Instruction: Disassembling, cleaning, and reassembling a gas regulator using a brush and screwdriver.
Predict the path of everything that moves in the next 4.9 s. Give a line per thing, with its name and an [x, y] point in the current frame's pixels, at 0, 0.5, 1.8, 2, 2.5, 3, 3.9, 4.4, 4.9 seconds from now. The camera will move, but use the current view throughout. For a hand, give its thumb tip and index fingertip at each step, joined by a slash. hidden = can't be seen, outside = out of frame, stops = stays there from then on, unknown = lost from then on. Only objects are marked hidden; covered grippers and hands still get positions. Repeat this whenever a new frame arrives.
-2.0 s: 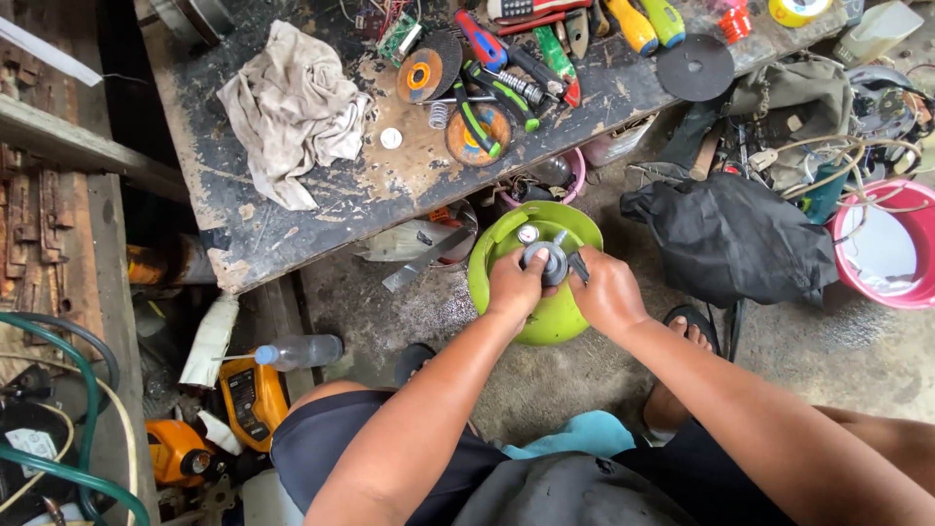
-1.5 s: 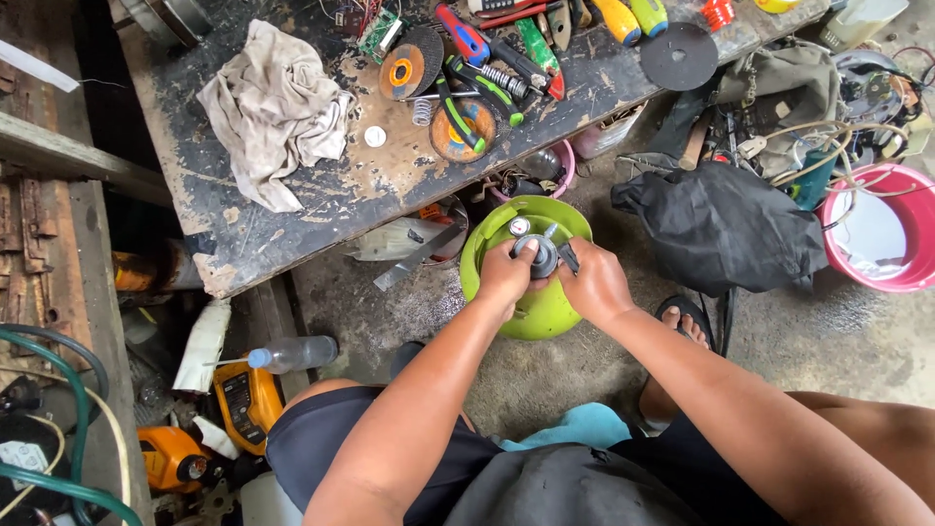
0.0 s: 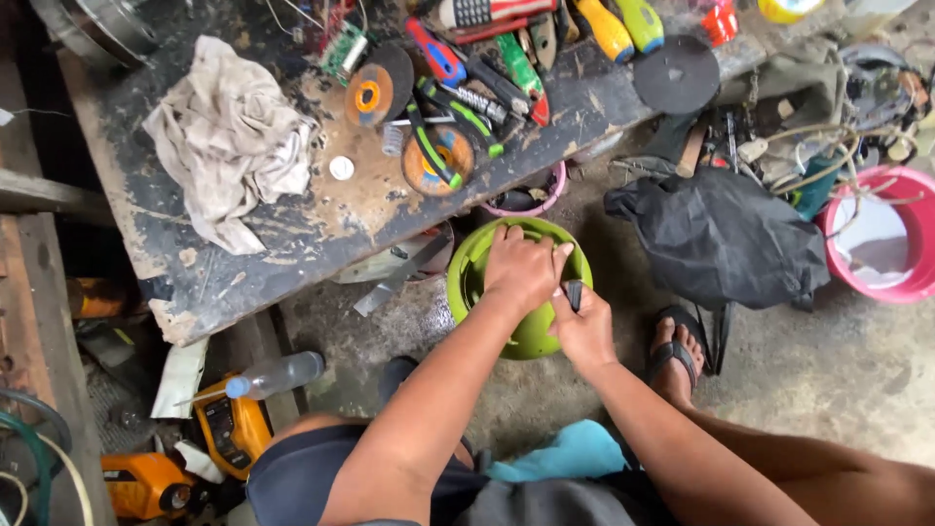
left hand: [568, 249]/[544, 256] [570, 249]/[544, 256] [585, 233]/[554, 256] [549, 228]/[545, 254] [529, 322]/[555, 253] [526, 315]/[551, 247] [524, 312]/[545, 247] [535, 316]/[548, 248] [535, 312]/[542, 247]
right hand: [560, 289]/[555, 306] [556, 286]/[549, 300] [552, 288]/[548, 298] [550, 285]/[546, 294] [547, 283]/[548, 280] [548, 289]/[547, 281] [553, 294]/[549, 287] [556, 291]/[554, 284] [552, 279]/[546, 290]

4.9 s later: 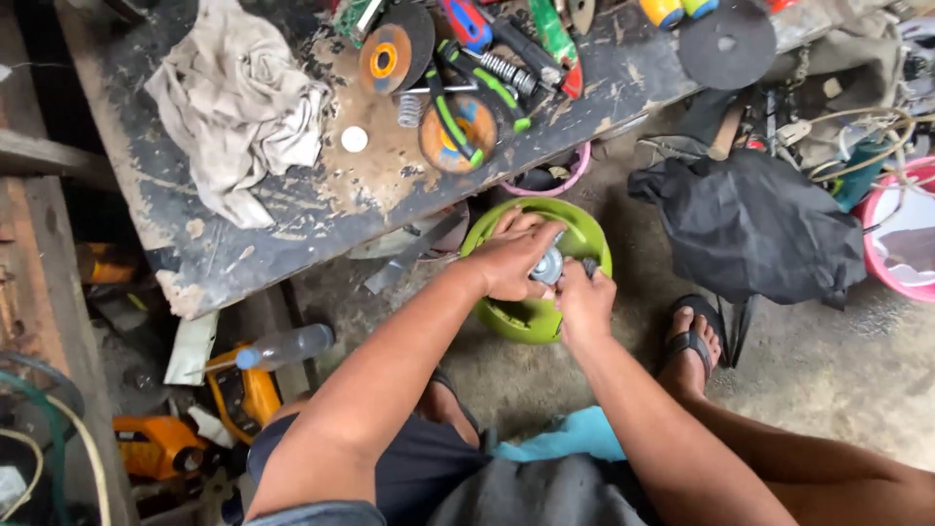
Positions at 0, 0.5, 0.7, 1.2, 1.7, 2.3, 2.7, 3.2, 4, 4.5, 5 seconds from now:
gray gas regulator with gauge: [545, 264] [544, 263] [542, 264] [546, 263] [544, 263] [542, 263] [541, 262] [544, 270] [546, 270] [557, 247] [370, 248]
black-handled screwdriver: [589, 269] [578, 288] [586, 277] [569, 296] [568, 303] [584, 279] [583, 283] [581, 284] [588, 281] [582, 258] [423, 220]
left hand: [548, 296]/[559, 228] [545, 297]/[560, 227] [544, 297]/[560, 227] [552, 297]/[566, 226] [538, 304]/[564, 230] [539, 299]/[565, 229] [538, 298]/[565, 229] [534, 304]/[564, 231] [545, 294]/[568, 228] [547, 271]/[582, 184] [368, 246]/[347, 208]
right hand: [566, 262]/[560, 272] [566, 263]/[562, 260] [570, 258]/[562, 278] [567, 260]/[561, 279] [572, 261]/[563, 279] [566, 262]/[565, 271] [565, 274]/[566, 264] [567, 276]/[564, 270] [571, 274]/[567, 267] [550, 249]/[561, 230] [395, 248]/[397, 193]

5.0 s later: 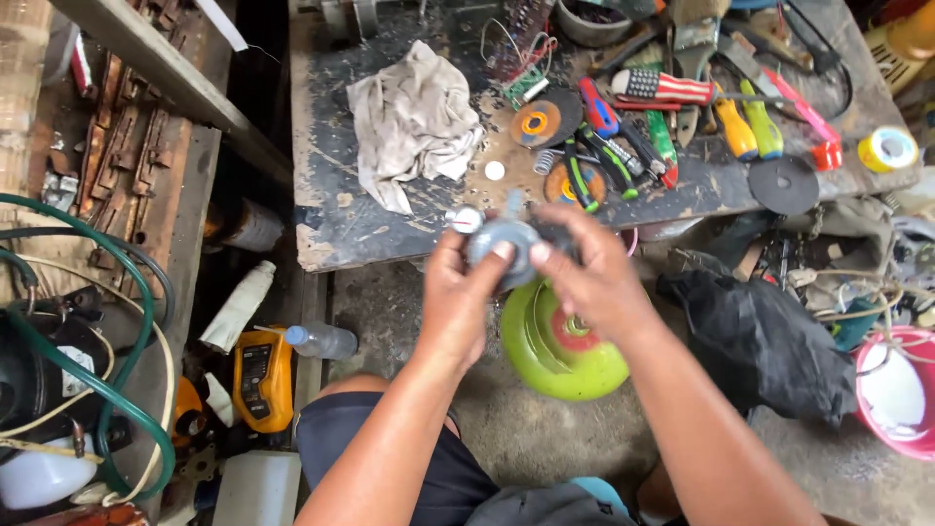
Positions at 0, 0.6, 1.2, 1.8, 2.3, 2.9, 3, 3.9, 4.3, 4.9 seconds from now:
gray gas regulator with gauge: [503, 250] [474, 248] [549, 272] [553, 277] [556, 279] [563, 286] [561, 286] [576, 301] [570, 299] [558, 286]
black-handled screwdriver: [557, 238] [540, 160] [638, 285] [592, 317] [591, 319] [593, 323] [591, 322] [595, 337] [628, 338] [527, 174]
small metal coil spring: [545, 161] [557, 202] [576, 263] [567, 278] [565, 279] [574, 289] [572, 288] [588, 306] [602, 298] [560, 235]
left hand: [506, 246]/[489, 217] [478, 254]/[458, 217] [526, 267]/[528, 241] [530, 264]/[532, 253] [540, 269]/[535, 251] [549, 276]/[546, 253] [552, 276]/[548, 253] [564, 293]/[567, 270] [550, 281]/[552, 267] [525, 273]/[523, 264]
right hand: [533, 251]/[535, 215] [548, 173]/[543, 151] [586, 272]/[583, 268] [570, 297]/[568, 295] [571, 299]/[572, 293] [581, 304]/[578, 299] [579, 305]/[580, 299] [602, 321]/[598, 319] [613, 313]/[607, 317] [536, 175]/[529, 174]

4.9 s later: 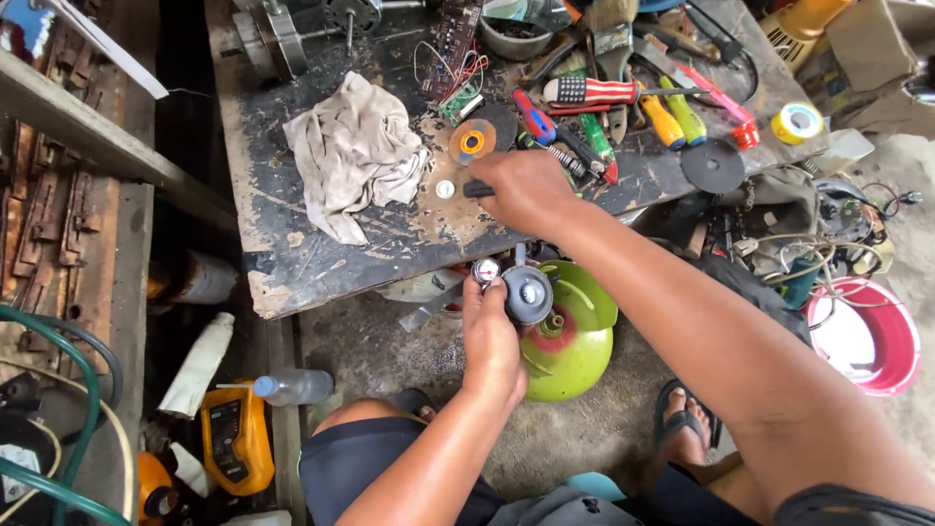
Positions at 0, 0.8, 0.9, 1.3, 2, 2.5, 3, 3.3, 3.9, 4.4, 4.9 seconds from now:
gray gas regulator with gauge: [524, 294] [560, 301] [567, 304] [567, 300] [650, 323] [789, 333] [838, 329] [848, 327] [882, 335] [855, 328] [845, 328]
black-handled screwdriver: [478, 188] [622, 119] [645, 78] outside outside outside [886, 363] outside outside [887, 379] [897, 393]
small metal coil spring: [518, 244] [473, 191] [473, 191] [473, 191] [473, 191] hidden hidden hidden hidden hidden hidden
green-handled paintbrush: [612, 53] [612, 53] [612, 53] [615, 28] outside outside [876, 355] outside outside [892, 367] [908, 376]
left hand: [490, 286]/[487, 277] [531, 282]/[536, 271] [538, 281]/[544, 279] [531, 274]/[544, 273] [637, 311]/[626, 296] [782, 324]/[769, 314] [840, 326]/[838, 307] [846, 321]/[843, 309] [879, 329]/[875, 317] [847, 321]/[847, 309] [840, 322]/[839, 309]
right hand: [486, 188]/[479, 188] [614, 123]/[623, 123] [637, 85]/[640, 96] [622, 16]/[643, 11] outside [915, 387]/[930, 388] [877, 356]/[885, 359] [927, 366]/outside outside [876, 371]/[888, 371] [888, 384]/[907, 383]

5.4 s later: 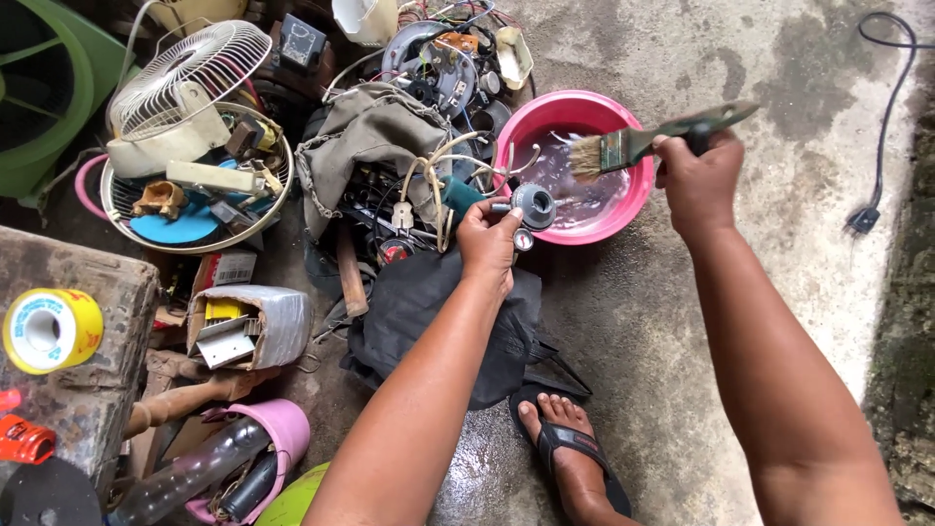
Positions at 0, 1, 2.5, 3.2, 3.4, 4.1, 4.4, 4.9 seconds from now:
gray gas regulator with gauge: [532, 206] [529, 204] [545, 202] [547, 201] [552, 201] [559, 197] [561, 200] [541, 203]
black-handled screwdriver: [698, 139] [617, 179] [635, 153] [721, 162] [709, 185] [696, 206] [687, 193] [633, 178]
green-handled paintbrush: [654, 140] [598, 171] [621, 136] [677, 140] [668, 153] [660, 164] [659, 149] [620, 173]
left hand: [520, 210]/[507, 198] [519, 208]/[504, 202] [534, 207]/[520, 197] [534, 206]/[517, 199] [539, 204]/[523, 199] [544, 203]/[527, 194] [544, 206]/[527, 195] [531, 204]/[517, 192]
right hand: [655, 135]/[660, 144] [602, 180]/[602, 170] [620, 147]/[624, 137] [674, 148]/[679, 131] [661, 163]/[668, 141] [652, 175]/[661, 155] [650, 162]/[662, 141] [614, 182]/[621, 171]

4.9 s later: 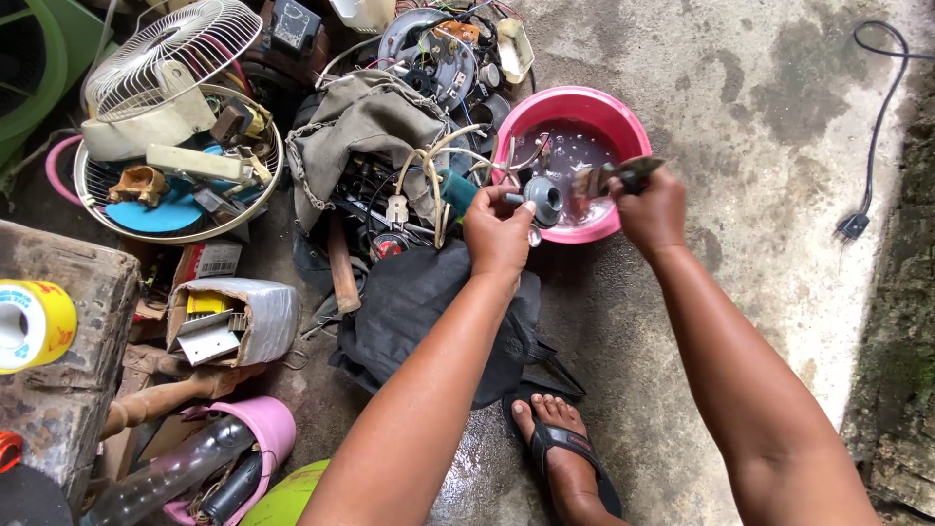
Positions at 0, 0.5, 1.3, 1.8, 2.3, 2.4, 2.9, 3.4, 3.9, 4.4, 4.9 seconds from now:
gray gas regulator with gauge: [541, 202] [544, 207] [546, 213] [411, 332] outside outside outside outside outside outside outside
black-handled screwdriver: [633, 180] [689, 206] [615, 197] [642, 237] [375, 525] outside outside outside outside outside outside
green-handled paintbrush: [617, 174] [650, 169] [612, 163] [578, 186] stops
left hand: [531, 203]/[517, 190] [533, 205]/[513, 200] [522, 215]/[506, 203] [381, 339]/[369, 307] outside outside outside outside outside outside outside
right hand: [614, 183]/[621, 173] [650, 176]/[662, 157] [612, 190]/[606, 167] [634, 243]/[632, 209] outside outside outside outside outside outside outside

